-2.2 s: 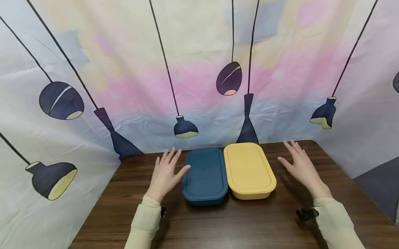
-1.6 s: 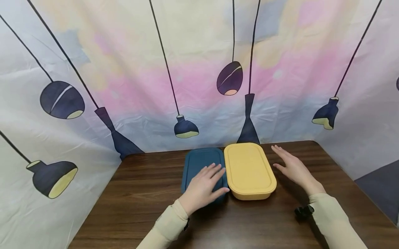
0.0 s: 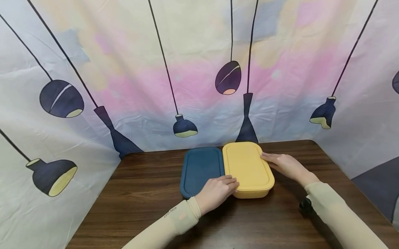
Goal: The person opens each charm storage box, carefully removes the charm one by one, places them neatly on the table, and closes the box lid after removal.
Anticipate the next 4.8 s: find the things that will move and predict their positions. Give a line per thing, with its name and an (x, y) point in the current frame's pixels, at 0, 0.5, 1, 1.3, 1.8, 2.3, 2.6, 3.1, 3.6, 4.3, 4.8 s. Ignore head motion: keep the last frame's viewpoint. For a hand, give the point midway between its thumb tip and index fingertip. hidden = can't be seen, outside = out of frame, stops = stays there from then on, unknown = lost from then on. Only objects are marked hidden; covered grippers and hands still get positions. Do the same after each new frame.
yellow box lid: (247, 166) (248, 162) (247, 157) (248, 152) (254, 142) (261, 135) (251, 130) (236, 129) (229, 131) (209, 140) (183, 154)
left hand: (234, 188) (233, 179) (230, 170) (231, 161) (235, 147) (236, 134) (224, 121) (208, 108) (203, 102) (183, 106) (160, 115)
right hand: (260, 161) (260, 157) (256, 151) (257, 147) (266, 139) (277, 138) (270, 136) (257, 139) (251, 148) (229, 165) (200, 179)

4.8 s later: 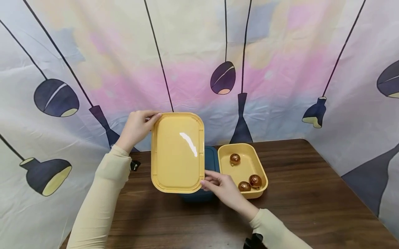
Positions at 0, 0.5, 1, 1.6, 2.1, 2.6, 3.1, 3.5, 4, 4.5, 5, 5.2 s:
yellow box lid: (178, 152) (161, 161) (153, 174) (151, 185) (153, 190) (155, 192) stops
left hand: (156, 114) (140, 125) (133, 140) (133, 152) (136, 161) (138, 166) (139, 171) (139, 170) (146, 160) (161, 165) (169, 177) (171, 179)
right hand: (195, 177) (179, 181) (170, 195) (166, 200) (168, 204) (167, 206) (168, 207) (170, 211) (177, 207) (199, 188) (203, 191) (204, 193)

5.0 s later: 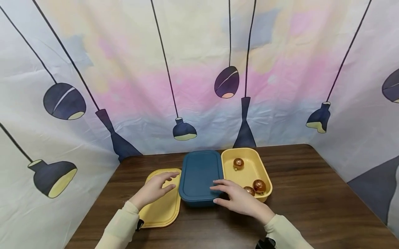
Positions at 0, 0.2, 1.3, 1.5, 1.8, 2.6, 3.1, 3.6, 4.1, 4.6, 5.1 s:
dark blue box lid: (201, 176) (201, 176) (201, 176) (201, 176) (201, 176) (201, 175) (202, 176) (201, 176) (201, 175) (199, 169) (198, 162)
left hand: (172, 180) (174, 182) (178, 185) (178, 185) (179, 184) (179, 183) (179, 183) (177, 182) (176, 181) (175, 175) (174, 165)
right hand: (207, 195) (207, 197) (210, 195) (210, 195) (209, 196) (210, 198) (210, 198) (210, 198) (207, 196) (206, 187) (208, 168)

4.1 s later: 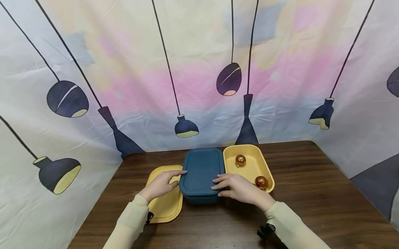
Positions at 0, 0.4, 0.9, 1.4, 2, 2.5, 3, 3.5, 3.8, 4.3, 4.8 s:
dark blue box lid: (203, 172) (201, 166) (200, 159) (201, 153) (199, 145) (197, 142) (192, 140) (183, 141) (175, 145) (165, 157) (155, 171)
left hand: (178, 178) (178, 172) (176, 162) (176, 153) (173, 142) (168, 137) (162, 135) (152, 128) (144, 129) (133, 137) (129, 149)
right hand: (209, 193) (208, 184) (210, 165) (216, 152) (216, 146) (216, 150) (216, 152) (205, 159) (197, 164) (184, 174) (171, 187)

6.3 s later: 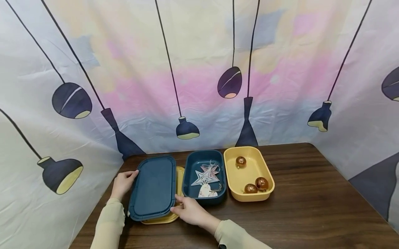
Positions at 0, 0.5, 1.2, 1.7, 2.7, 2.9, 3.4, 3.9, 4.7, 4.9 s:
left hand: (132, 171) (133, 176) (134, 181) (133, 180) (139, 160) (146, 156) (173, 169) (183, 184) stops
right hand: (166, 203) (166, 207) (165, 208) (165, 208) (166, 213) (172, 206) (202, 174) (227, 153) (237, 143) (237, 145)

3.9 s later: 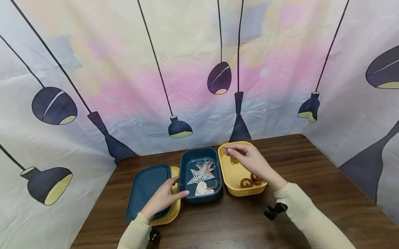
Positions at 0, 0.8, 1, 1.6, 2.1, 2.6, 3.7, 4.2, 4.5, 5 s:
shiny copper ball ornament: (234, 159) (234, 159) (234, 159) (235, 157) (234, 157) (233, 156) (240, 140) (254, 134) (262, 135) (268, 142)
right hand: (221, 149) (231, 139) (231, 141) (230, 148) (232, 156) (230, 160) (236, 142) (250, 137) (259, 137) (264, 145)

